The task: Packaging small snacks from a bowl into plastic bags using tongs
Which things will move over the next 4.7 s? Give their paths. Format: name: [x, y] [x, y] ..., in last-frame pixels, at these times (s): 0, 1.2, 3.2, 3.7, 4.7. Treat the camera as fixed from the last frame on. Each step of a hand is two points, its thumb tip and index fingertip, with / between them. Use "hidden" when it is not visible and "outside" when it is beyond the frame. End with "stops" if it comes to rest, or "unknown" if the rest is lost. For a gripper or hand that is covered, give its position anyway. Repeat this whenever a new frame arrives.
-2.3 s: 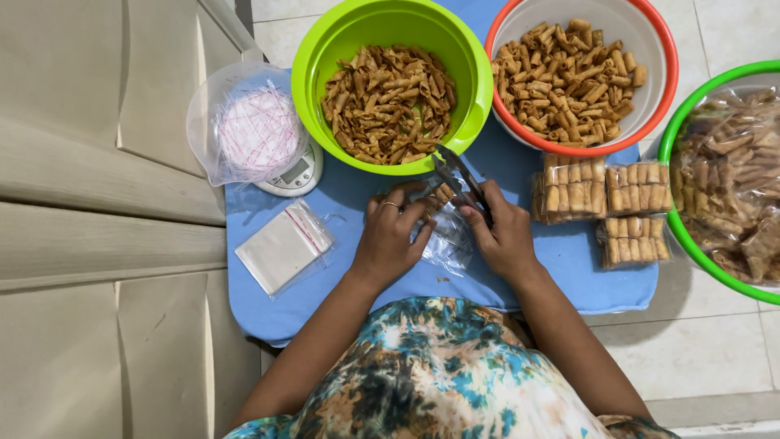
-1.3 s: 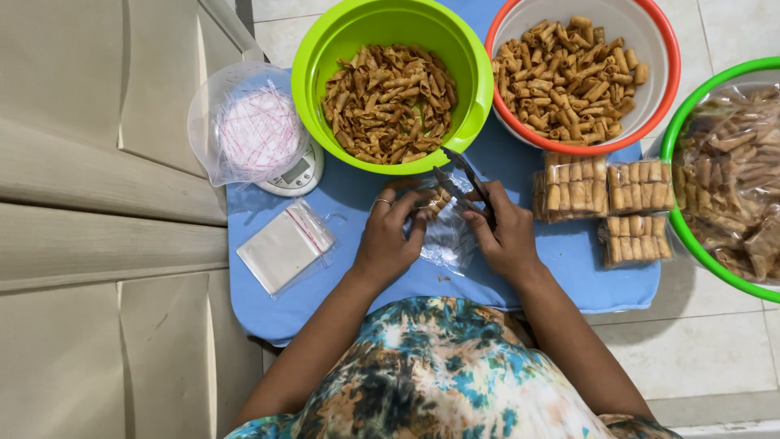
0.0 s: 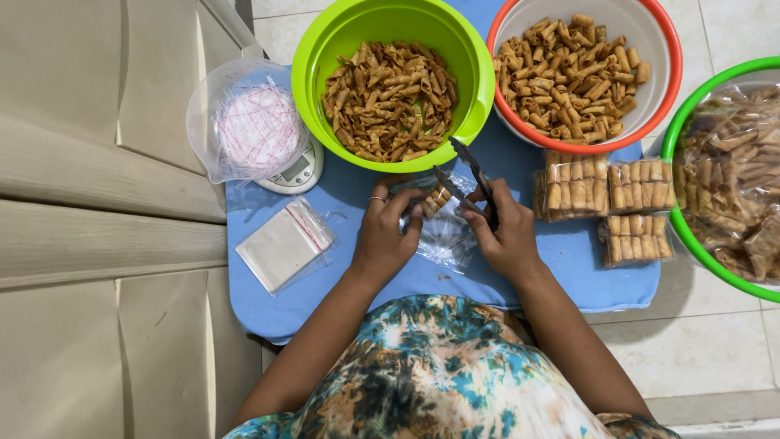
metal tongs with black grips: [469, 183] [702, 98] [683, 8] [694, 26] [555, 250]
small fried snack roll: hidden hidden [618, 28] [614, 34] [491, 226]
left hand: [416, 207]/[425, 191] [410, 208]/[415, 194] [394, 207]/[410, 191] [398, 206]/[413, 190] [428, 223]/[426, 200]
right hand: [465, 210]/[476, 201] [689, 137]/[703, 146] [751, 17]/outside [713, 41]/[708, 8] [564, 271]/[566, 240]

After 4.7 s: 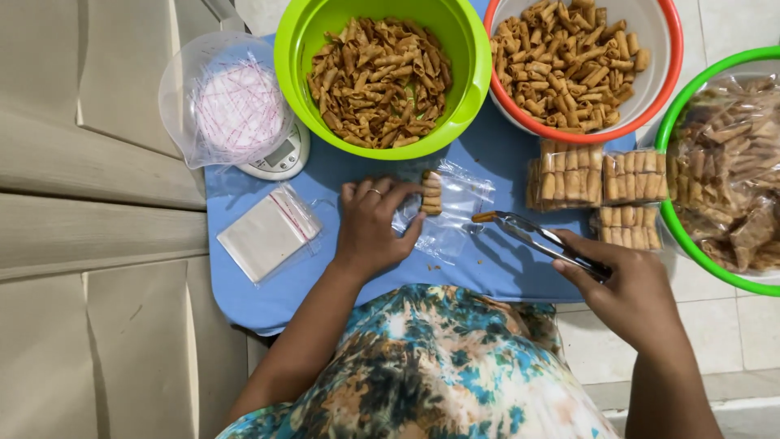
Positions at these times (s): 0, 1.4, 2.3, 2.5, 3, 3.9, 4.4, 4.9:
metal tongs with black grips: [548, 243] [508, 238] [496, 248] [494, 247] [484, 243] [475, 236] [468, 236] [468, 236]
clear plastic bag with a row of snack rolls: [444, 207] [444, 207] [428, 205] stops
small fried snack roll: [484, 217] [447, 221] [436, 227] [433, 225] [424, 219] [418, 216] [415, 212] [412, 211]
left hand: [419, 214]/[418, 189] [426, 210]/[430, 191] [443, 247]/[455, 248] [445, 243]/[454, 247] [444, 239]/[453, 243] [432, 237]/[438, 242] stops
right hand: [557, 265]/[560, 233] [522, 256]/[518, 227] [511, 270]/[508, 247] [510, 267]/[505, 245] [497, 264]/[494, 243] [496, 255]/[489, 225] [490, 250]/[479, 223] [490, 252]/[480, 224]

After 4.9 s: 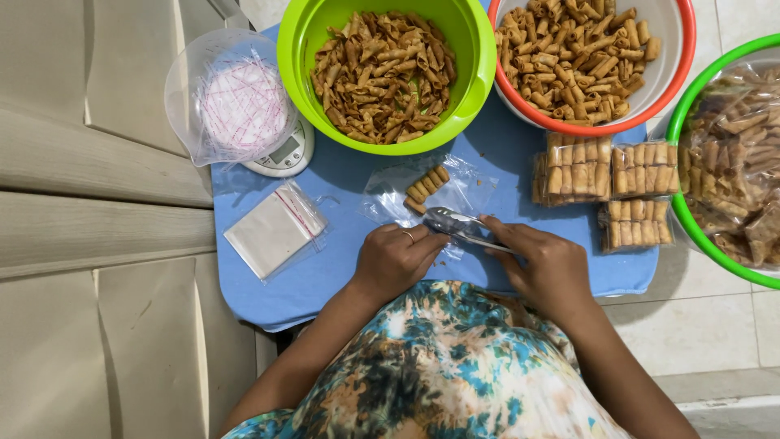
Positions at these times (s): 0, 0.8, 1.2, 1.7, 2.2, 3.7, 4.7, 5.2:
metal tongs with black grips: [472, 230] [473, 229] [467, 227] [482, 231] [482, 229] [537, 225] [498, 218] [461, 220]
small fried snack roll: [416, 206] [415, 203] [422, 208] [433, 213] [430, 208] hidden hidden hidden
left hand: [441, 236]/[445, 237] [425, 227]/[427, 217] [409, 207]/[423, 199] [412, 206]/[419, 196] [406, 207]/[424, 195] [428, 236]/[440, 227] [431, 232]/[430, 232] [432, 230]/[433, 231]
right hand: [494, 246]/[483, 218] [495, 246]/[482, 216] [489, 244]/[477, 216] [507, 247]/[495, 221] [503, 243]/[493, 217] [563, 238]/[554, 208] [530, 234]/[509, 223] [491, 231]/[473, 217]

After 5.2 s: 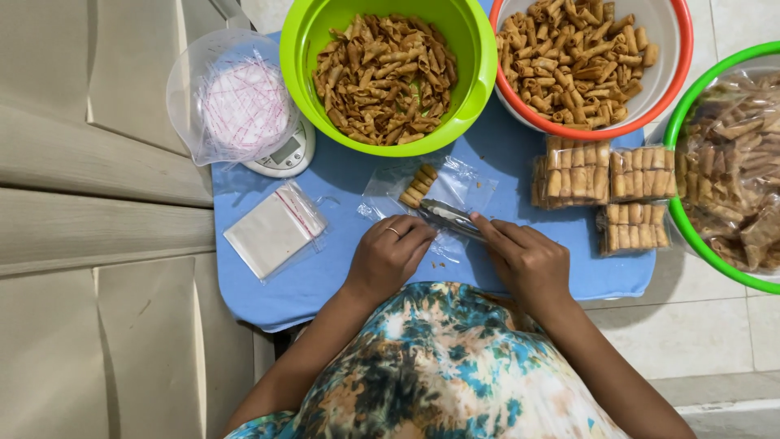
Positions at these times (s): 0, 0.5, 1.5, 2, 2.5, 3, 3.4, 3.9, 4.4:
metal tongs with black grips: [461, 222] [457, 223] [465, 227] [469, 229] [633, 220] [615, 65] [625, 60] [564, 222] [513, 241]
small fried snack roll: hidden hidden hidden hidden hidden hidden [582, 53] [496, 204] [459, 223]
left hand: [431, 232]/[433, 233] [432, 235]/[432, 232] [419, 222]/[424, 222] [419, 220]/[419, 218] [416, 220]/[418, 211] [419, 223]/[429, 218] [419, 221]/[425, 209] [406, 212]/[415, 201] [408, 214]/[419, 206]
right hand: [490, 233]/[472, 220] [484, 238]/[471, 220] [487, 239]/[475, 215] [489, 243]/[480, 219] [618, 231]/[623, 185] [628, 83]/[644, 53] [643, 75]/[644, 52] [588, 248]/[581, 209] [526, 260]/[523, 231]

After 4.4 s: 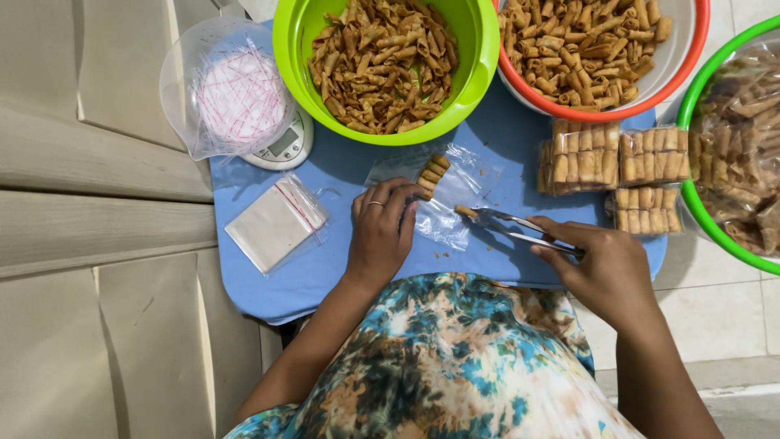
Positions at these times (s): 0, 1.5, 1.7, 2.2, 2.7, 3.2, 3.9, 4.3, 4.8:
metal tongs with black grips: [522, 229] [492, 225] [491, 225] [485, 228] [478, 226] stops
small fried snack roll: [466, 212] [432, 210] [431, 211] [427, 211] [424, 210] [417, 206] [414, 208] [411, 206] [408, 202]
left hand: [414, 204]/[424, 195] [412, 209]/[424, 201] [413, 208]/[424, 201] [441, 238]/[441, 235] [445, 238]/[453, 231] [439, 231]/[452, 231] [437, 229]/[451, 230] [437, 230]/[452, 232] [437, 236]/[445, 234]
right hand: [536, 248]/[532, 218] [515, 241]/[508, 212] [512, 239]/[506, 212] [507, 243]/[499, 216] [504, 241]/[495, 218] [498, 240]/[491, 217] [500, 233]/[490, 215] [495, 233]/[485, 217] [498, 236]/[492, 215]

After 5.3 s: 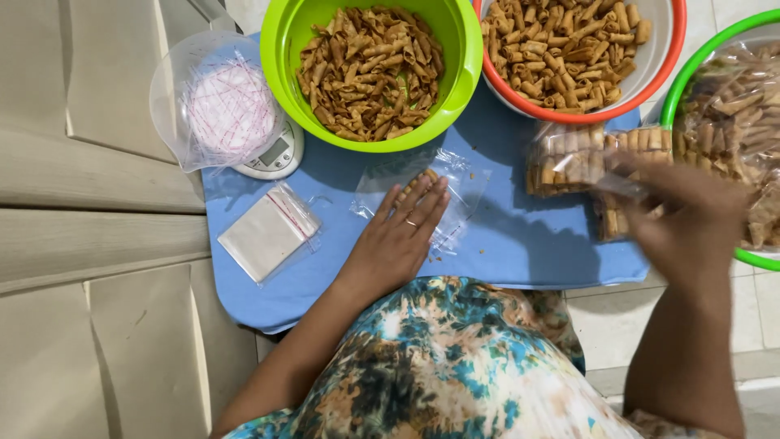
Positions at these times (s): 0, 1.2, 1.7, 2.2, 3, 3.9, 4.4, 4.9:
metal tongs with black grips: [603, 178] hidden hidden outside [534, 213] [502, 213] [501, 219] [490, 212]
small fried snack roll: hidden hidden hidden outside [477, 209] [454, 201] [451, 193] [439, 185]
left hand: [424, 234]/[447, 194] [413, 233]/[444, 196] [374, 216]/[404, 184] [382, 208]/[404, 177] [395, 205]/[411, 183] [398, 204]/[413, 182] [415, 208]/[428, 176] [420, 211]/[432, 178]

